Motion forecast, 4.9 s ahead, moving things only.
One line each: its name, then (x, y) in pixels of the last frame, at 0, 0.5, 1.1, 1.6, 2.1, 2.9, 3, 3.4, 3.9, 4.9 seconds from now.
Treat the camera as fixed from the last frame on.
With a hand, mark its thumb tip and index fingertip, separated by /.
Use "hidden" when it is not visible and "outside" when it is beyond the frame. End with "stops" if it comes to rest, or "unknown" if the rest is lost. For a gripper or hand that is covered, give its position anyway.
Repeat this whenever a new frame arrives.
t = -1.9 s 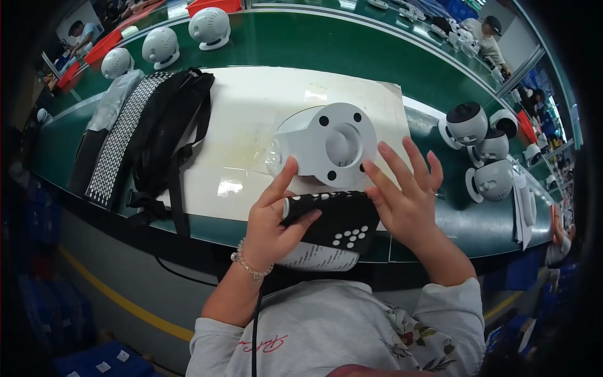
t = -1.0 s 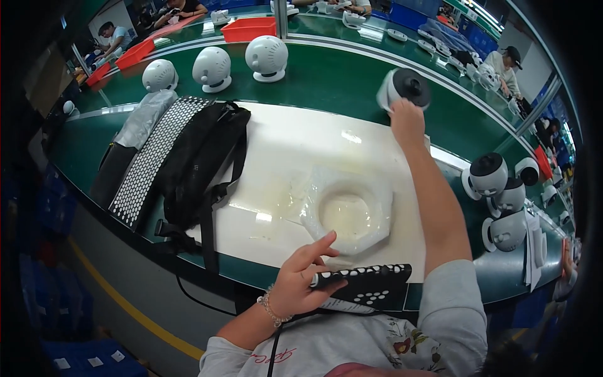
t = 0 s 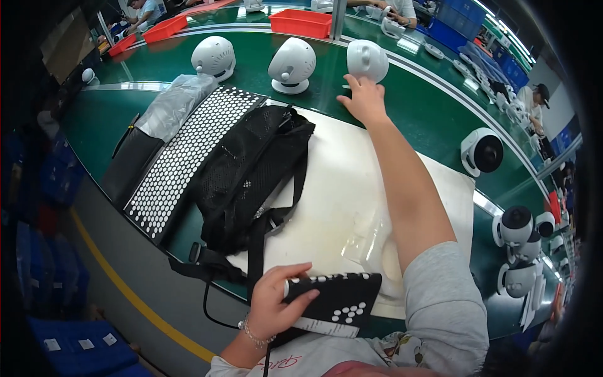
black sheet of adhesive pads: (334, 301) (357, 322) (387, 337) (397, 340) (403, 337) (409, 313) (408, 314) (406, 316) (408, 317) (396, 315)
small white desk fan: (367, 63) (449, 249) (446, 277) (446, 277) (446, 277) (442, 268) (443, 271) (444, 272) (435, 275) (433, 265)
left hand: (312, 293)/(308, 267) (333, 320)/(329, 306) (361, 334)/(354, 325) (370, 333)/(364, 329) (380, 326)/(380, 321) (391, 308)/(384, 303) (389, 309)/(383, 305) (388, 310)/(381, 306) (390, 310)/(385, 301) (388, 306)/(391, 296)
right hand: (341, 97)/(347, 77) (474, 197)/(465, 178) (424, 326)/(443, 308) (431, 325)/(451, 318) (421, 325)/(457, 334) (463, 237)/(496, 187) (464, 240)/(500, 198) (458, 246)/(488, 204) (443, 257)/(458, 224) (417, 309)/(422, 290)

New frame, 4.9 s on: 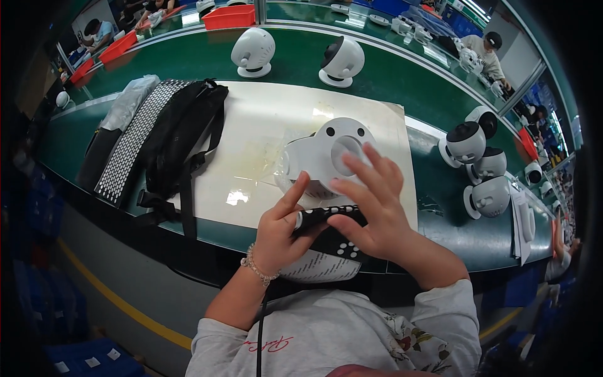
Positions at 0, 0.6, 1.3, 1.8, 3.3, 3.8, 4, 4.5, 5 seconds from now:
black sheet of adhesive pads: (330, 236) (341, 233) (339, 238) (343, 248) (321, 243) (318, 230) (322, 228) (328, 232) (328, 236)
small white desk fan: (330, 158) (334, 160) (354, 157) (436, 87) (477, 107) stops
left hand: (318, 227)/(315, 214) (320, 225)/(308, 218) (319, 234)/(309, 228) (319, 246)/(312, 237) (298, 239)/(290, 226) (297, 235)/(288, 223) (297, 231)/(290, 223) (304, 231)/(294, 229) (313, 233)/(305, 233)
right hand: (336, 214)/(335, 192) (372, 185)/(369, 180) (348, 145)/(342, 132) (416, 99)/(420, 98) (364, 153)/(362, 128) (361, 215)/(367, 182) (364, 210)/(367, 178) (361, 211)/(367, 204) (352, 231)/(356, 225)

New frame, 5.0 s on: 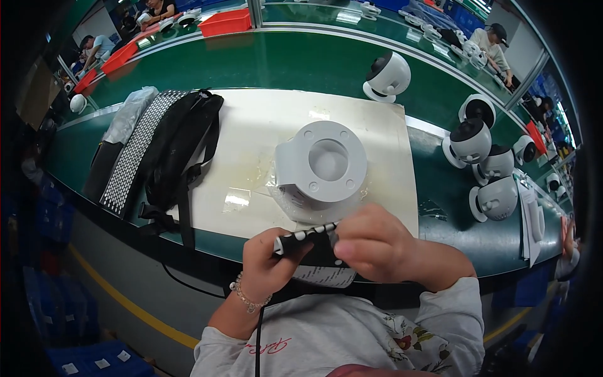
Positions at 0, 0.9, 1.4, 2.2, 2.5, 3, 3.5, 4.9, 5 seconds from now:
black sheet of adhesive pads: (317, 249) (340, 239) (339, 238) (338, 244) (338, 239) (340, 239) (339, 238) (329, 235) (327, 236)
small white desk fan: (320, 166) (322, 171) (322, 177) (319, 182) (321, 176) (319, 174) (319, 173) (325, 166) (325, 166)
small white desk fan: (387, 76) (387, 76) (387, 76) (439, 113) (443, 147) stops
left hand: (306, 244)/(298, 244) (311, 235)/(305, 225) (307, 237)/(303, 228) (302, 244)/(302, 231) (307, 238)/(302, 226) (312, 235)/(303, 224) (312, 231)/(297, 225) (310, 230)/(306, 221) (309, 230)/(304, 223)
right hand: (341, 244)/(336, 243) (358, 142)/(365, 81) (385, 126)/(393, 86) (411, 133)/(410, 111) (390, 157)/(394, 121) (321, 146)/(308, 111) (361, 158)/(321, 130) (331, 220)/(333, 198) (329, 225)/(330, 210)

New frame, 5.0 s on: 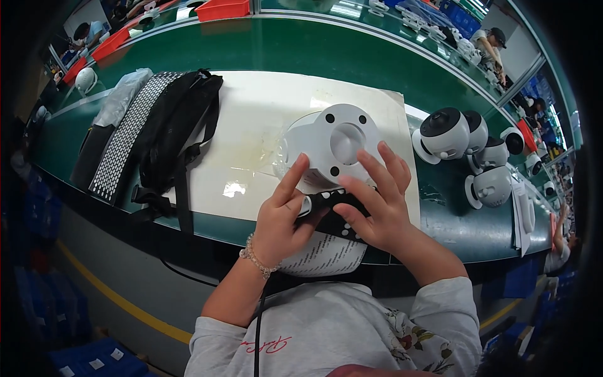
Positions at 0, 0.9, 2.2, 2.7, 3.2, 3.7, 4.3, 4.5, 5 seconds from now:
black sheet of adhesive pads: (334, 217) (345, 217) (353, 230) (350, 228) (349, 231) (332, 239) (321, 231) (319, 231) (329, 225)
small white desk fan: (331, 146) (332, 151) (380, 59) stops
small white desk fan: (442, 135) (442, 135) (442, 135) (441, 138) (344, 138) (332, 145) stops
left hand: (316, 210)/(311, 203) (319, 209)/(302, 209) (325, 231)/(323, 215) (323, 227)/(318, 215) (321, 225)/(322, 211) (317, 225)/(318, 210) (315, 219)/(312, 212) (313, 220)/(310, 213) (308, 223)/(304, 218)
right hand: (340, 203)/(340, 188) (380, 190)/(377, 174) (372, 136)/(377, 121) (424, 175)/(422, 160) (371, 104)/(359, 89) (330, 216)/(324, 205) (329, 217)/(327, 207) (328, 217)/(325, 210) (320, 225)/(310, 226)

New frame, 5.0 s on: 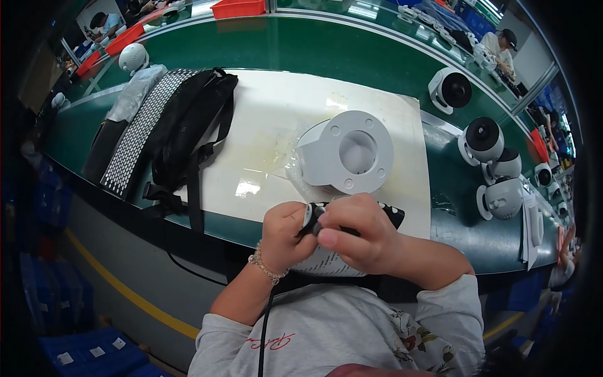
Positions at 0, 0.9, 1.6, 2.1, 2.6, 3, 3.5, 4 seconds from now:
black sheet of adhesive pads: (339, 232) (350, 212) (356, 233) (358, 234) (358, 235) (353, 234) (352, 234) (346, 231)
left hand: (318, 227)/(314, 223) (319, 223)/(322, 216) (330, 226)/(302, 229) (332, 226)/(311, 225) (327, 225)/(320, 215) (331, 224)/(308, 226) (330, 222)/(306, 226) (329, 219)/(330, 206)
right hand: (330, 232)/(320, 234) (331, 255)/(324, 254) (377, 129)/(395, 76) (379, 156)/(379, 109) (352, 135)/(343, 92) (361, 157)/(351, 125) (361, 188)/(361, 186) (361, 202)/(360, 187)

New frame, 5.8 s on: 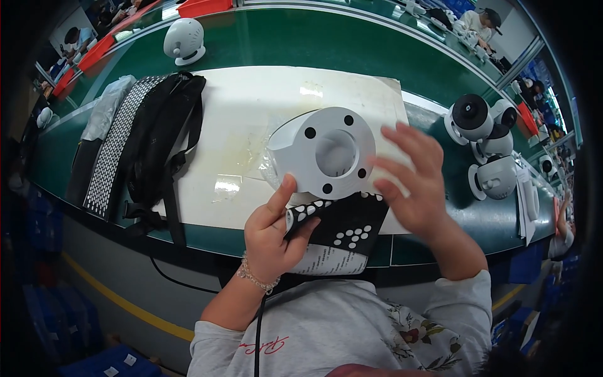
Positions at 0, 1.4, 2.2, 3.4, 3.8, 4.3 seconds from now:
black sheet of adhesive pads: (339, 225) (334, 235) (326, 235) (310, 224) (317, 233) (323, 234)
small white desk fan: (322, 154) (444, 58) stops
small white desk fan: (470, 119) (466, 120) (394, 121) (323, 146) stops
left hand: (308, 221)/(301, 212) (301, 228)/(301, 206) (298, 225)/(295, 218) (282, 231)/(273, 224) (290, 240)/(277, 230) (294, 242)/(285, 236)
right hand: (375, 181)/(376, 152) (443, 144)/(455, 136) (437, 104)/(428, 92) (362, 205)/(363, 188) (363, 218)/(379, 199) (352, 226)/(359, 193)

